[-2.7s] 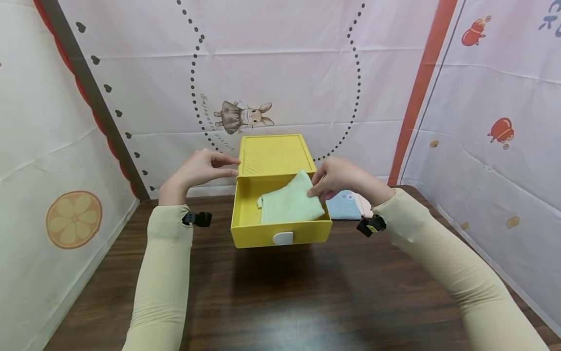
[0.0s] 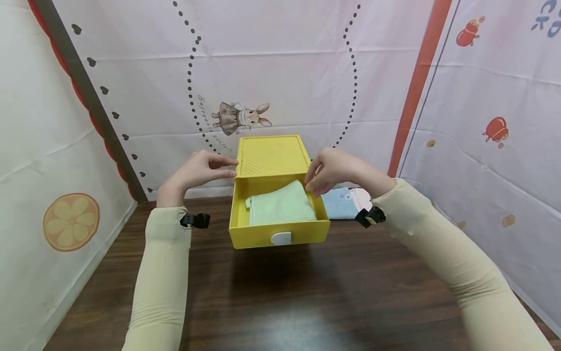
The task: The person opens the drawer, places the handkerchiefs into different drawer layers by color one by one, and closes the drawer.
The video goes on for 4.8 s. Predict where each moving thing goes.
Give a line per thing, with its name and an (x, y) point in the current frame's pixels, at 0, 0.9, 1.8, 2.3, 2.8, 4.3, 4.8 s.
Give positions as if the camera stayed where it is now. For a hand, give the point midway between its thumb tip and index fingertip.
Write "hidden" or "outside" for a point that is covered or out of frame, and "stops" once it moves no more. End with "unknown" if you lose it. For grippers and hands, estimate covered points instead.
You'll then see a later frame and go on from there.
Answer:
yellow drawer with white handle: (279, 226) (279, 226) (279, 226) (279, 226) (279, 226) (279, 220) (280, 212)
right hand: (303, 188) (301, 198) (314, 213) (309, 234) (304, 245) (285, 241) (284, 229)

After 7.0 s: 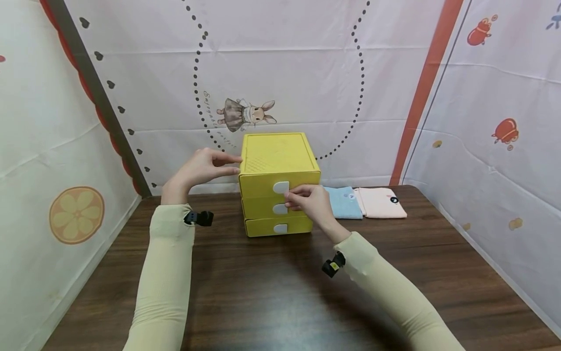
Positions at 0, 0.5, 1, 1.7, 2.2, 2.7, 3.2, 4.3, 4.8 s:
yellow drawer with white handle: (277, 208) (277, 208) (277, 208) (277, 208) (278, 208) (278, 208) (279, 210) (280, 218) (280, 223)
right hand: (282, 195) (282, 194) (283, 199) (285, 214) (282, 215) (282, 215) (282, 218) (285, 234) (286, 241)

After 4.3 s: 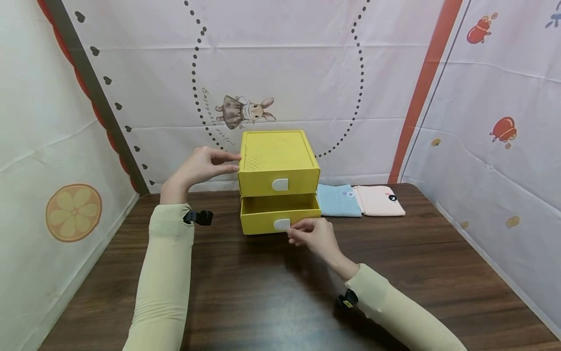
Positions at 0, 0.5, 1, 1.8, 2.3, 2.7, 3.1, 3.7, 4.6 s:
yellow drawer with white handle: (280, 216) (280, 222) (280, 226) (281, 233) (281, 237) stops
right hand: (284, 232) (285, 239) (285, 246) (286, 256) (287, 262) (288, 263) (288, 265) (290, 266) (320, 267)

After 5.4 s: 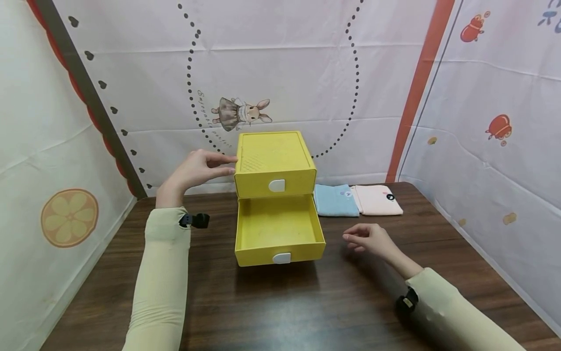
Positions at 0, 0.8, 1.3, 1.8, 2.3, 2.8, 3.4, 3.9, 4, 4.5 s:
right hand: (342, 236) (361, 213) (377, 203) (390, 200) (395, 203) (395, 205) (393, 203) (392, 200) stops

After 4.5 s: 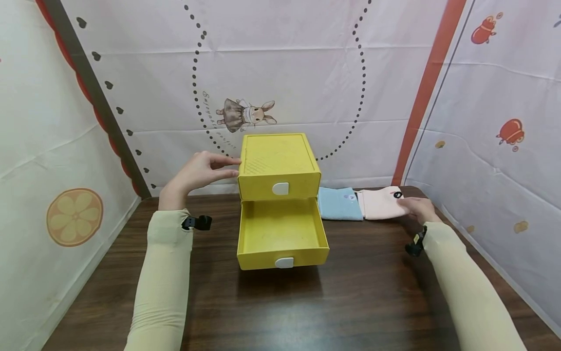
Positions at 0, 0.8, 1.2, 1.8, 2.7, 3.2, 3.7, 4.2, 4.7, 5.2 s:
pink handkerchief with black patch: (383, 204) (386, 203) (389, 204) (392, 202) (394, 204) (393, 208) (389, 211) (384, 213) (374, 213) (361, 212)
right hand: (400, 202) (402, 198) (403, 197) (405, 194) (407, 193) (408, 198) (406, 201) (399, 202) (389, 200) (375, 199)

